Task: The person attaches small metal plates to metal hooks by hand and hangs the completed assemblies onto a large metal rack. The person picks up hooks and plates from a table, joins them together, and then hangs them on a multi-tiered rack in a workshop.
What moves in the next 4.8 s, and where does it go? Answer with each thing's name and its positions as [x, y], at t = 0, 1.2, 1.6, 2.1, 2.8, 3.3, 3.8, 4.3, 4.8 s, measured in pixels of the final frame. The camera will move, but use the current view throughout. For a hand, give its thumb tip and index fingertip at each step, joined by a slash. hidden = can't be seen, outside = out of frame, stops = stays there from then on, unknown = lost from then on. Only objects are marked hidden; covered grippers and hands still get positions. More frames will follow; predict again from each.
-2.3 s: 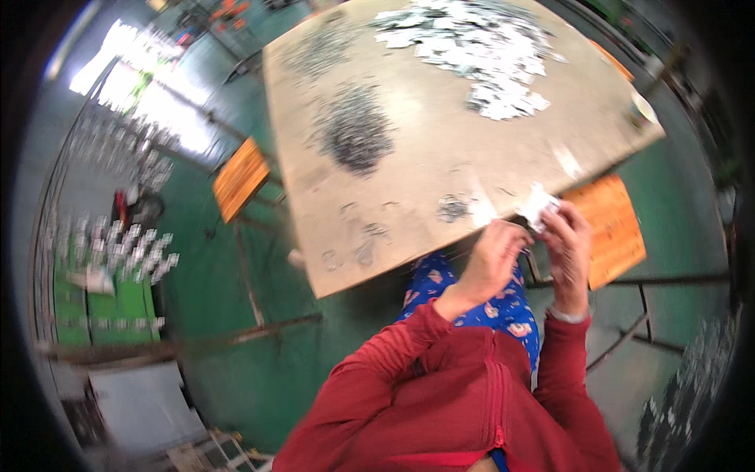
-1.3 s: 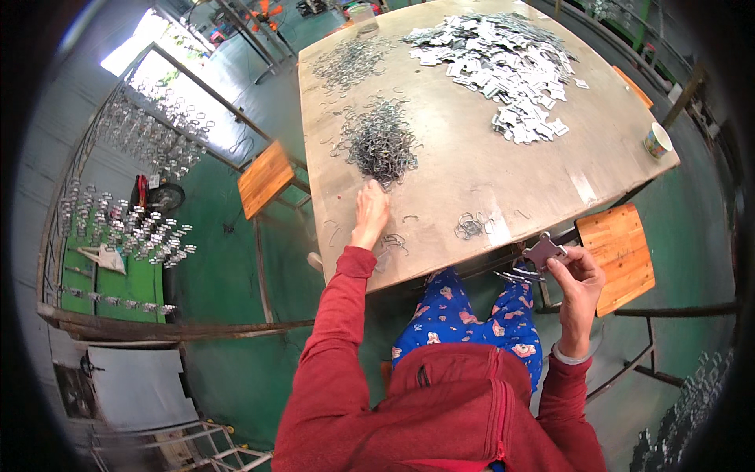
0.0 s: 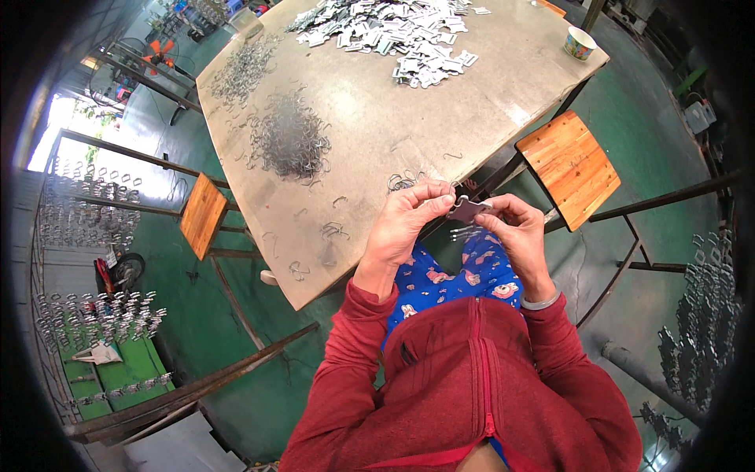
chain of metal plates and hooks: [467, 217] [473, 207] [470, 208] [457, 207] [455, 202] [467, 214] [470, 206] [487, 202] [473, 209]
flat metal buckle plate: hidden [457, 94] [460, 165] [464, 177] [459, 185] [466, 203] [472, 199] hidden hidden
flat metal buckle plate: hidden hidden hidden hidden hidden hidden hidden [437, 80] [457, 92]
left hand: [445, 198]/[452, 192] [466, 207]/[463, 203] [468, 200]/[468, 195] [452, 207]/[441, 192] [315, 181]/[313, 181] [449, 192]/[453, 187] [458, 190]/[464, 186] [479, 207]/[480, 201] [462, 211]/[462, 204]
right hand: [478, 217]/[481, 206] [462, 92]/[461, 91] [472, 159]/[475, 157] [479, 175]/[481, 168] [474, 183]/[476, 178] [481, 204]/[484, 198] [486, 205]/[488, 197] [436, 91]/[433, 80] [460, 97]/[457, 90]

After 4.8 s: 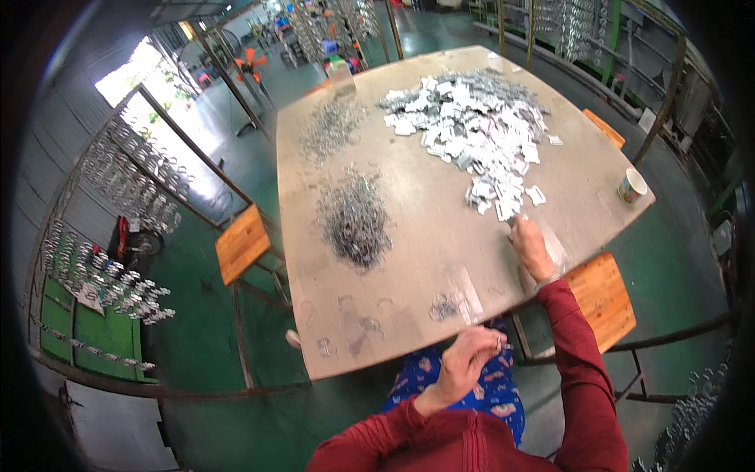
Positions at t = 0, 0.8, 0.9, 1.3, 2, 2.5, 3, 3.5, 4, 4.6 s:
chain of metal plates and hooks: [503, 347] [500, 347] [501, 346] [486, 341] [490, 352] [490, 351] [496, 344] [504, 331] [511, 336] [507, 346]
flat metal buckle plate: [514, 222] [507, 304] [510, 306] [499, 327] [499, 338] [500, 337] [498, 335] [505, 330] [512, 331] hidden
flat metal buckle plate: hidden [520, 226] [520, 226] [520, 226] [520, 226] [520, 226] [520, 226] [513, 215] [533, 239] [523, 305]
small wire hook: hidden hidden hidden hidden [409, 270] [497, 325] [498, 320] [498, 314] [502, 313] [511, 324]
left hand: [493, 346]/[495, 341] [497, 339]/[498, 336] [497, 339]/[498, 336] [415, 299]/[412, 284] [405, 276]/[407, 268] [490, 337]/[494, 332] [496, 331]/[496, 326] [497, 326]/[496, 322] [500, 327]/[498, 318] [506, 333]/[508, 329]
right hand: [516, 228]/[515, 220] [520, 295]/[519, 289] [520, 297]/[519, 291] [514, 323]/[513, 318] [514, 335]/[514, 330] [512, 337]/[507, 328] [509, 343]/[506, 335] [513, 202]/[511, 210] [534, 232]/[534, 228] [526, 298]/[534, 289]

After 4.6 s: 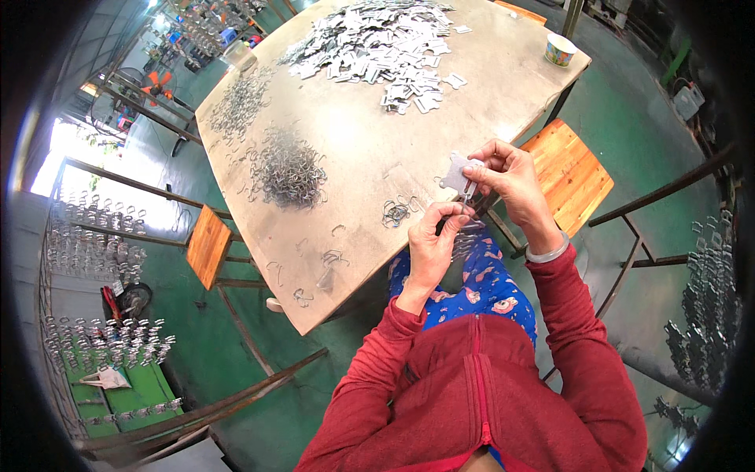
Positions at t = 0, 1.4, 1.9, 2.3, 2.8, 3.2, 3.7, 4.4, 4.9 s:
chain of metal plates and hooks: [468, 229] [444, 221] [454, 231] [465, 224] [633, 278] [710, 375] hidden hidden hidden
flat metal buckle plate: [459, 175] [438, 203] [454, 215] [467, 207] [660, 302] hidden hidden hidden hidden
small wire hook: hidden [380, 178] [446, 188] [458, 177] hidden hidden hidden hidden hidden
left hand: [462, 215]/[462, 210] [372, 187]/[375, 185] [447, 202]/[450, 197] [460, 192]/[462, 189] [650, 238]/[668, 216] unknown
right hand: [465, 170]/[471, 161] [456, 199]/[450, 189] [470, 212]/[465, 202] [483, 207]/[480, 196] [651, 241]/[668, 238] unknown

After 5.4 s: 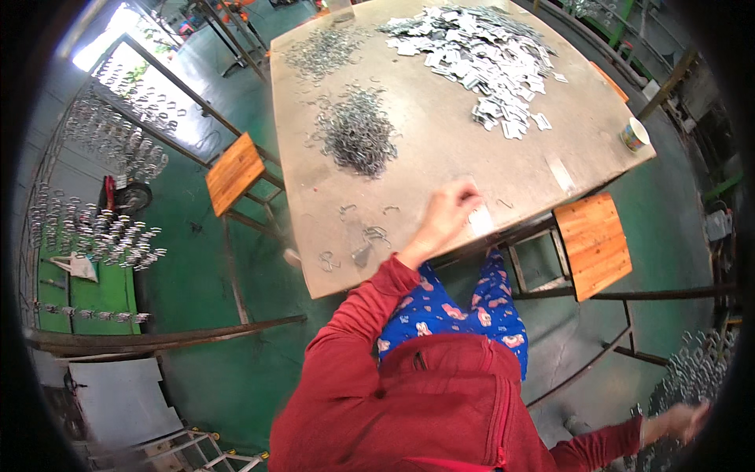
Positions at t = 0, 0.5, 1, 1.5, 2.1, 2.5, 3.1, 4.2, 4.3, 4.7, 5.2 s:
flat metal buckle plate: hidden hidden [505, 135] [526, 158] [524, 180] [517, 203] [519, 204] hidden hidden hidden hidden
small wire hook: hidden hidden hidden [472, 162] [506, 182] [511, 187] [513, 185] hidden hidden hidden hidden
left hand: [476, 199]/[473, 196] [388, 133]/[385, 131] [405, 137]/[405, 133] [467, 168]/[469, 169] [502, 189]/[503, 191] [510, 195]/[508, 196] [513, 194]/[511, 195] [525, 266]/[528, 259] [525, 250]/[527, 243] [519, 232]/[520, 227] [502, 257]/[506, 251]
right hand: [707, 371]/[713, 365] [664, 199]/[667, 187] [509, 143]/[507, 124] [524, 155]/[528, 144] [519, 186]/[529, 175] [519, 201]/[520, 197] [523, 209]/[525, 204] [544, 44]/[551, 48] [539, 38]/[546, 43] [522, 36]/[526, 39] [517, 51]/[524, 58]

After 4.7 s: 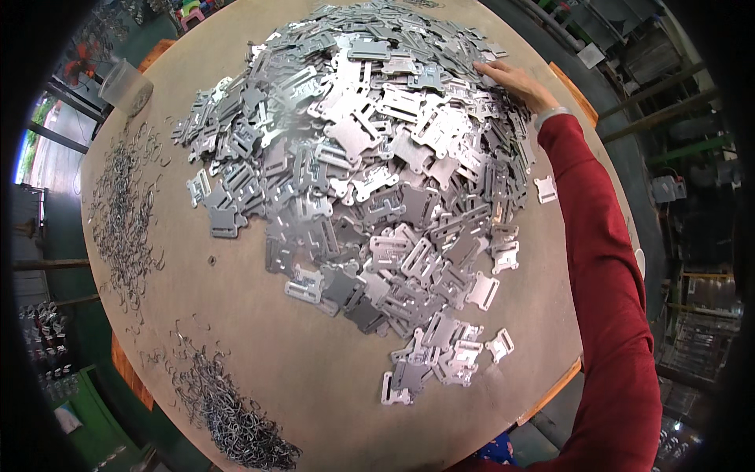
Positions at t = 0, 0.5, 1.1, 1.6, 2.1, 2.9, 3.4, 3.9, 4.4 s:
pile of metal plates: [372, 171] [389, 218] [372, 292] [369, 232] [384, 297] [424, 389] [428, 416] stops
left hand: [456, 443]/[458, 432] [440, 457]/[443, 447] [428, 464]/[432, 454] [419, 452]/[417, 444] [423, 470]/[425, 469] outside outside outside outside
right hand: [481, 70]/[482, 66] [487, 162]/[488, 139] [461, 337]/[463, 300] [352, 203]/[375, 129] [415, 345]/[405, 279] [473, 392]/[452, 396] outside outside outside

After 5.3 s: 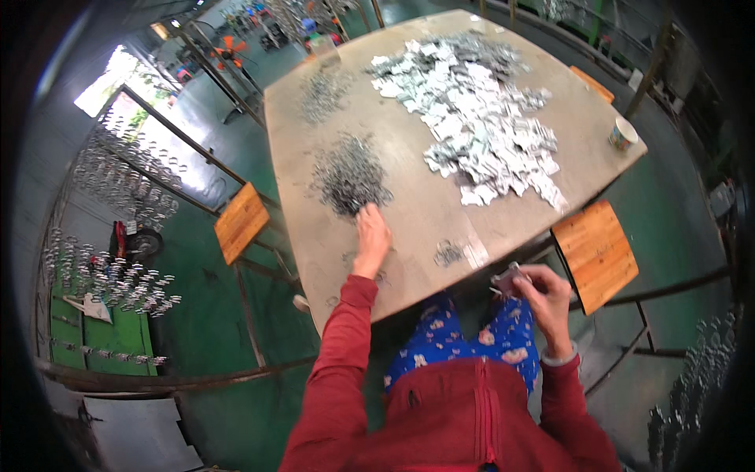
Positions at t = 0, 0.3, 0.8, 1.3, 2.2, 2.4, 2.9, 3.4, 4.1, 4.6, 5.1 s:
flat metal buckle plate: [508, 280] [504, 278] [504, 284] [508, 279] [525, 294] [512, 295] [500, 287] [487, 279] [500, 288] [491, 297] [498, 285]
flat metal buckle plate: hidden hidden hidden hidden [538, 255] [524, 253] [525, 253] [503, 265] [513, 269] [499, 280] [508, 279]
left hand: [381, 215]/[378, 210] [425, 224]/[428, 221] [500, 270]/[503, 267] [496, 276]/[502, 272] [514, 283]/[521, 281] [508, 283]/[511, 282] [506, 286]/[508, 283] [379, 223]/[375, 223] [370, 204]/[369, 200] [485, 263]/[490, 259] [493, 267]/[502, 262]
right hand: [520, 279]/[521, 271] [513, 279]/[512, 271] [511, 287]/[512, 278] [541, 247]/[542, 238] [543, 264]/[547, 239] [530, 259]/[534, 236] [525, 259]/[533, 236] [510, 273]/[515, 258] [519, 276]/[525, 261] [506, 286]/[510, 274] [512, 287]/[513, 278]

